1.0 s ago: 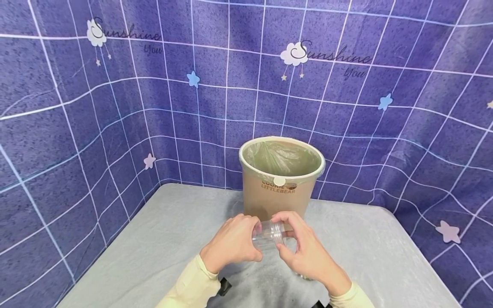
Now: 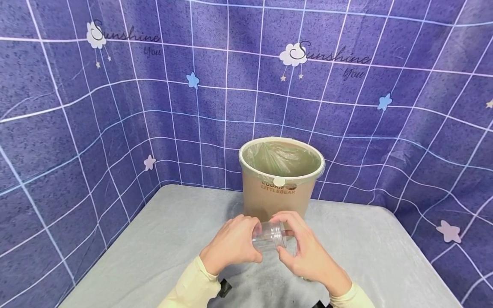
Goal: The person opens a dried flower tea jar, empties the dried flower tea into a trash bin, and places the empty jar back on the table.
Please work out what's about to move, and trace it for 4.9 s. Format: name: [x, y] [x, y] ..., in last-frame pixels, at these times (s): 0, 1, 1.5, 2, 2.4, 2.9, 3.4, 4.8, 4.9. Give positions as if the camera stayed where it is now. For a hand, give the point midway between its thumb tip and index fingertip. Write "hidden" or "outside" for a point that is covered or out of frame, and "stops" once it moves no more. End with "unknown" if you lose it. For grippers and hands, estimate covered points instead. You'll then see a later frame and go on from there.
right hand: [270, 236] [273, 225] [273, 222] [272, 225] [271, 226] stops

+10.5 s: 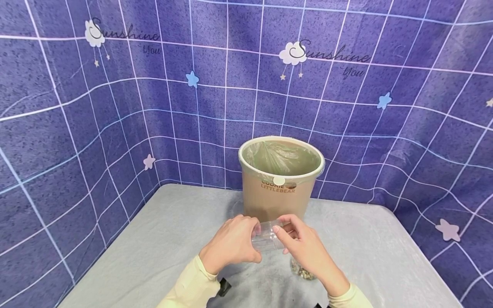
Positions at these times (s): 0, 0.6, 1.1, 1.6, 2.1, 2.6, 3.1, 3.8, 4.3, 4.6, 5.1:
small clear plastic jar: [263, 235] [263, 234] [262, 234] [262, 234] [261, 233] [258, 229] [245, 216] [237, 209] stops
clear round jar lid: [280, 234] [280, 232] [279, 232] [279, 232] [281, 230] [285, 227] [276, 236] [267, 256] [264, 261] stops
left hand: [251, 246] [252, 246] [251, 246] [251, 246] [251, 244] [246, 239] [235, 227] [227, 221] stops
right hand: [269, 226] [269, 226] [269, 227] [269, 228] [271, 227] [277, 224] [267, 234] [256, 255] [255, 261] [256, 263] [256, 265]

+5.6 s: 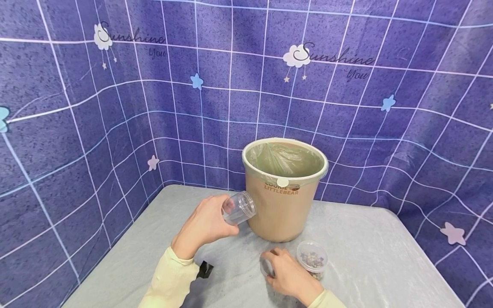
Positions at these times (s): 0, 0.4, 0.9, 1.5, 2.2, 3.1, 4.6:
small clear plastic jar: [239, 209] [239, 209] [239, 208] [238, 207] [241, 202] [238, 190] [240, 177]
left hand: [228, 220] [229, 220] [227, 220] [228, 219] [230, 214] [229, 201] [232, 187]
right hand: [259, 267] [260, 267] [260, 262] [261, 255] [270, 240] [293, 205] [296, 181]

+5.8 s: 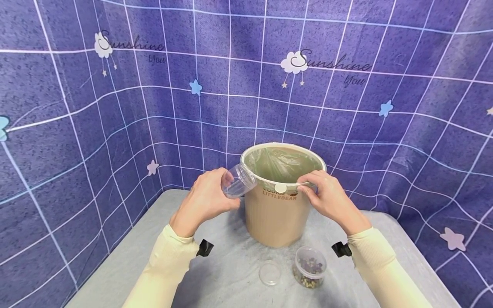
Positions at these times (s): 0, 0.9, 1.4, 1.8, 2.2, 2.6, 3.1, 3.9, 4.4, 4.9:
small clear plastic jar: [238, 181] [244, 160] [248, 147] [253, 141] [255, 138] [255, 134] [260, 133] [260, 139] [260, 141] [262, 145]
left hand: [229, 192] [234, 170] [237, 157] [241, 152] [241, 147] [241, 143] [244, 141] [246, 140] [246, 141] [250, 138]

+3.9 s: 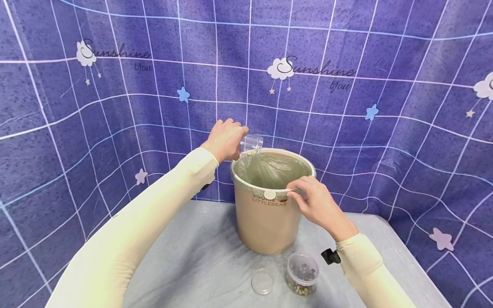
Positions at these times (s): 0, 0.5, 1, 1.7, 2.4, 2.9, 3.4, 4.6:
small clear plastic jar: [249, 145] [248, 147] [251, 151] [257, 149] [261, 152] [260, 152] [258, 151] [247, 149]
left hand: [234, 146] [234, 146] [239, 144] [248, 141] [255, 142] [252, 143] [247, 141] [235, 156]

